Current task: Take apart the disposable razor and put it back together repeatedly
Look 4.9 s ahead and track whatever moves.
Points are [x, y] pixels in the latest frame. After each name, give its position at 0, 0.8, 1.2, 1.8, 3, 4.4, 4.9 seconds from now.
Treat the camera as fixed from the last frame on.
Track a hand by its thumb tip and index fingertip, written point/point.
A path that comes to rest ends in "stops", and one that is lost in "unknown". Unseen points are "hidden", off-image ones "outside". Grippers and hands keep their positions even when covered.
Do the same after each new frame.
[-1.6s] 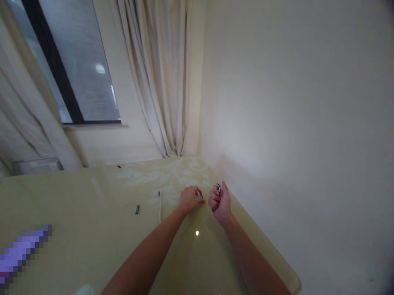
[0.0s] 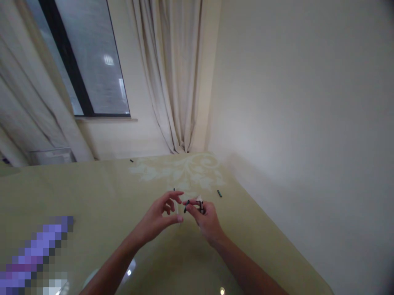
black and silver razor handle: [201, 206] [193, 209] [189, 213] [190, 214] [191, 216] [190, 213] [189, 211]
green and black razor cartridge: [187, 206] [180, 206] [183, 209] [185, 211] [186, 214] [185, 211] [184, 209]
left hand: [184, 213]/[184, 196] [181, 211]/[185, 199] [185, 216]/[189, 204] [186, 219]/[190, 205] [191, 219]/[191, 208] [188, 219]/[188, 205] [185, 215]/[187, 202]
right hand: [186, 206]/[185, 206] [193, 209]/[189, 223] [189, 213]/[191, 227] [190, 215]/[191, 227] [190, 214]/[187, 226] [190, 213]/[192, 226] [188, 211]/[190, 224]

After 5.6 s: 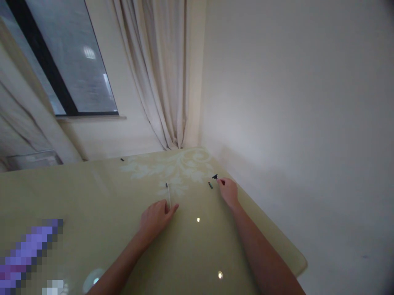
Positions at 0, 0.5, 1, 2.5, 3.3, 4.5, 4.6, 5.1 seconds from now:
black and silver razor handle: [219, 180] [214, 184] [206, 188] [214, 189] stops
green and black razor cartridge: [211, 185] hidden hidden [184, 197] [182, 208] [163, 192] [161, 190] [163, 194]
green and black razor cartridge: [214, 176] [210, 179] [202, 183] [209, 178] stops
white toothbrush with dark bristles: [169, 198] [171, 200] [171, 200] [191, 183] [183, 190] [177, 195] stops
left hand: [175, 205]/[166, 214] [170, 206]/[167, 215] [170, 205]/[165, 215] [184, 200]/[180, 192] [187, 211]/[187, 199] [166, 198]/[165, 188] stops
right hand: [218, 179]/[218, 183] [211, 183]/[212, 183] [203, 188]/[205, 191] [183, 192]/[187, 200] [181, 203]/[183, 208] [182, 200]/[176, 190] [180, 203]/[173, 194] [179, 202]/[175, 204]

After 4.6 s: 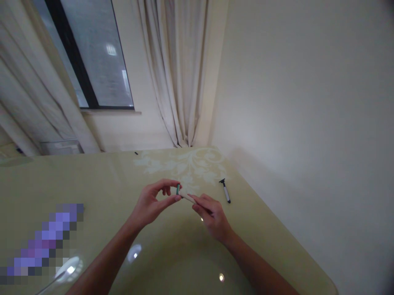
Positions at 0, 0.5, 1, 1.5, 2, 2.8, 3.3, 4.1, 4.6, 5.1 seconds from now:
right hand: [194, 204]/[187, 193] [193, 202]/[188, 203] [193, 202]/[187, 198] [194, 201]/[188, 196] [194, 202]/[188, 196] [194, 202]/[189, 196] [193, 202]/[188, 197] [193, 203]/[188, 200] [193, 204]/[187, 202] [192, 207]/[188, 210]

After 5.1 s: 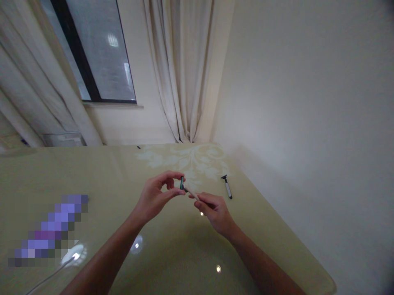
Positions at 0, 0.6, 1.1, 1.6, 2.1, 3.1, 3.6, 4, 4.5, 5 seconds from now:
black and silver razor handle: [228, 188] [228, 188] [228, 188] [228, 188] [228, 188] [228, 188] [228, 185] [218, 183] [166, 189] [162, 192]
green and black razor cartridge: [182, 183] [186, 187] [187, 183] [187, 186] [193, 186] [215, 183] [214, 182] [156, 194] [150, 191] [147, 191]
green and black razor cartridge: [224, 176] [224, 176] [224, 176] [224, 176] [224, 176] [224, 176] [224, 177] [213, 175] [164, 179] [160, 180]
white toothbrush with dark bristles: [197, 198] [200, 192] [198, 196] [202, 193] [244, 176] [242, 185] stops
left hand: [184, 189]/[182, 177] [188, 191]/[187, 181] [190, 190]/[189, 180] [191, 191]/[190, 181] [195, 192]/[191, 181] [216, 186]/[214, 180] [214, 186]/[212, 181] [157, 195]/[155, 190] [151, 194]/[150, 189] [149, 193]/[148, 187]
right hand: [194, 202]/[189, 205] [198, 197]/[193, 193] [198, 197]/[192, 194] [198, 196]/[193, 193] [237, 171]/[229, 173] [236, 184]/[235, 185] [224, 183]/[226, 184] [217, 185]/[216, 186] [167, 188]/[168, 188] [161, 188]/[166, 187]

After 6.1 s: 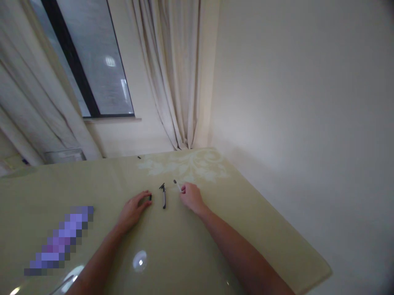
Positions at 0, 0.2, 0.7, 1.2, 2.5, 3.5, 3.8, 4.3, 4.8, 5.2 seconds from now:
black and silver razor handle: [164, 197] [164, 197] [164, 197] [164, 190] [201, 199] [232, 181] [231, 182] [222, 186] [213, 193] [214, 195]
green and black razor cartridge: [150, 197] [151, 197] [150, 199] [150, 199] [150, 199] [150, 199] [150, 199] [150, 198] [192, 191] [200, 196]
green and black razor cartridge: [162, 186] [162, 186] [162, 186] [161, 182] [196, 192] [214, 186] stops
left hand: [150, 201]/[151, 195] [150, 200]/[150, 192] [148, 195]/[149, 199] [167, 193]/[164, 203] [197, 199]/[199, 189] [216, 189]/[215, 186] [208, 191]/[207, 181] [150, 201]/[149, 196] [190, 196]/[192, 187] [199, 203]/[200, 190]
right hand: [184, 194]/[182, 192] [180, 196]/[179, 193] [190, 196]/[192, 197] [199, 194]/[201, 200] [201, 195]/[201, 209] [237, 170]/[230, 183] [237, 171]/[229, 184] [225, 176]/[220, 190] [203, 191]/[196, 195] [199, 198]/[196, 197]

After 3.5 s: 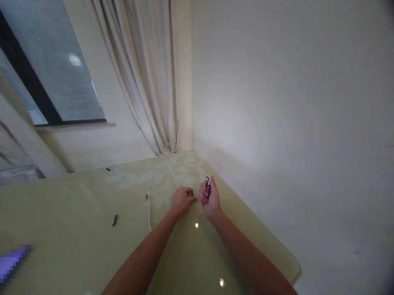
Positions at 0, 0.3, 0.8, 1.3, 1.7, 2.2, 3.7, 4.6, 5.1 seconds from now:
black and silver razor handle: [207, 188] [207, 188] [197, 194] [186, 205] [186, 207] [180, 225] [172, 209] stops
green and black razor cartridge: [114, 220] [114, 220] [115, 219] [158, 208] [166, 212] [167, 213] [163, 206] [166, 206] [163, 207]
left hand: [195, 196]/[195, 192] [185, 200]/[185, 188] [117, 222]/[116, 216] [158, 212]/[162, 200] [168, 220]/[170, 204] [170, 216]/[173, 219] [165, 215]/[169, 200] [170, 215]/[171, 198] [168, 214]/[170, 199]
right hand: [212, 175]/[206, 190] [211, 176]/[205, 191] [199, 183]/[195, 198] [173, 205]/[168, 209] [168, 213]/[167, 212] [171, 221]/[164, 211] [174, 210]/[173, 214] [177, 206]/[179, 213] [174, 209]/[177, 213]

